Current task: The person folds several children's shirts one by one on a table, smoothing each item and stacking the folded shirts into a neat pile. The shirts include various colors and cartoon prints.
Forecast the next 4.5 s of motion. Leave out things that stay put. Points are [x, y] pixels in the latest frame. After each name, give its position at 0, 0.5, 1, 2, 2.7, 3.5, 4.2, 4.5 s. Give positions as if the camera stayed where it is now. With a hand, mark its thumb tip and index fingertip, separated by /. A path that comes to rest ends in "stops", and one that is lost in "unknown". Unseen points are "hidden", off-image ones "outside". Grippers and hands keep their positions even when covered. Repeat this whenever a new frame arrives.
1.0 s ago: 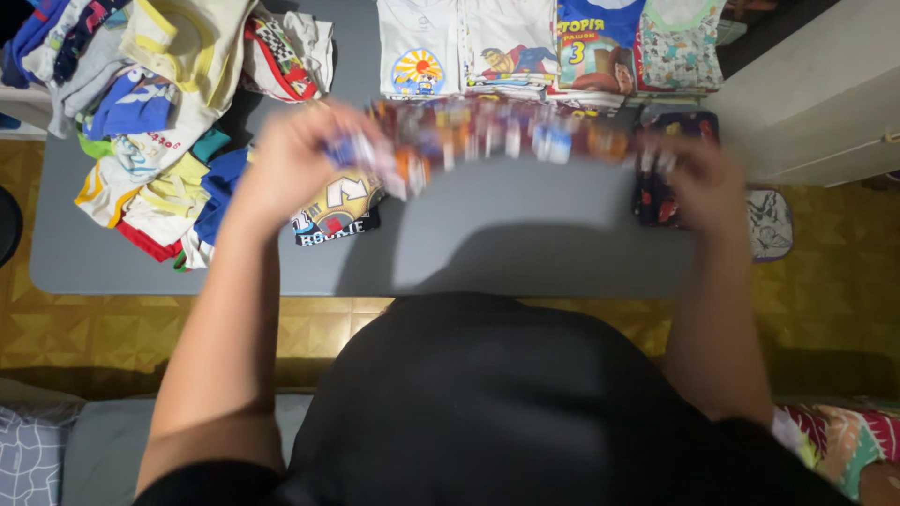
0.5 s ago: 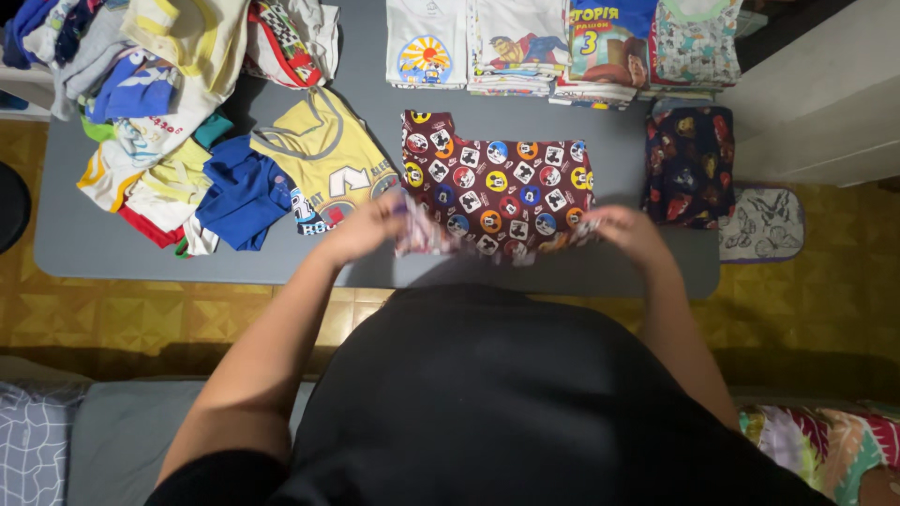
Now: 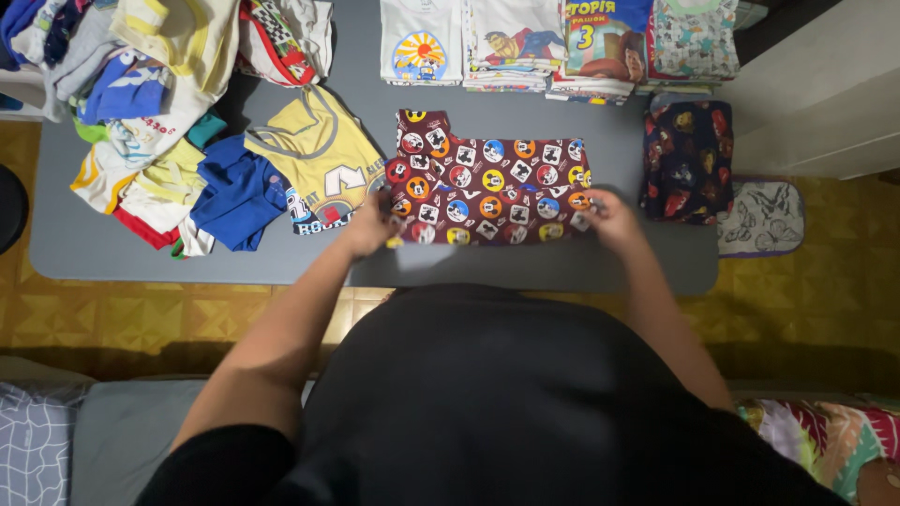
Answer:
maroon Mickey Mouse print shorts: [489, 188] [516, 81] [489, 190] [488, 200] [482, 197] [499, 198] [499, 208] [496, 200]
left hand: [404, 222]/[388, 190] [385, 56]/[339, 4] [400, 244]/[376, 195] [401, 201]/[399, 175] [386, 169]/[388, 163] [413, 169]/[404, 162] [410, 162]/[388, 149] [415, 133]/[398, 127]
right hand: [580, 211]/[583, 193] [677, 86]/[676, 77] [588, 237]/[583, 228] [429, 209]/[423, 178] [512, 172]/[501, 158] [597, 199]/[597, 193] [588, 215]/[603, 201] [571, 213]/[587, 190]

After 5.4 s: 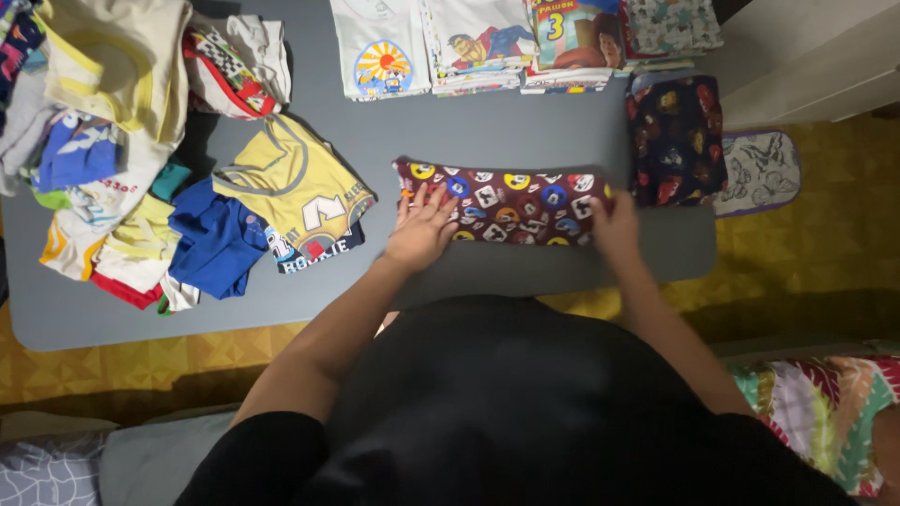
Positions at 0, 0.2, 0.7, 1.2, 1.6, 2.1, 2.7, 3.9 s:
maroon Mickey Mouse print shorts: [506, 205] [525, 200] [468, 206] [461, 209] [428, 205] [378, 206] [320, 104] [276, 40]
white and red racing print garment: [239, 66] [239, 66] [239, 66] [239, 66] [239, 66] [239, 66] [230, 66] [186, 82]
yellow tank top with gray trim: [298, 186] [298, 186] [298, 186] [298, 186] [298, 186] [298, 186] [298, 186] [264, 181]
left hand: [450, 221]/[452, 201] [431, 180]/[434, 167] [437, 196]/[433, 189] [414, 208]/[394, 194] [393, 191]/[423, 188] [353, 223]/[364, 179] [289, 81]/[287, 51] [275, 227]/[254, 216]
right hand: [593, 201]/[609, 192] [606, 182]/[632, 145] [474, 202]/[478, 171] [496, 213]/[531, 185] [438, 238]/[421, 227] [414, 179]/[400, 168] [359, 89]/[367, 40] [327, 201]/[341, 166]

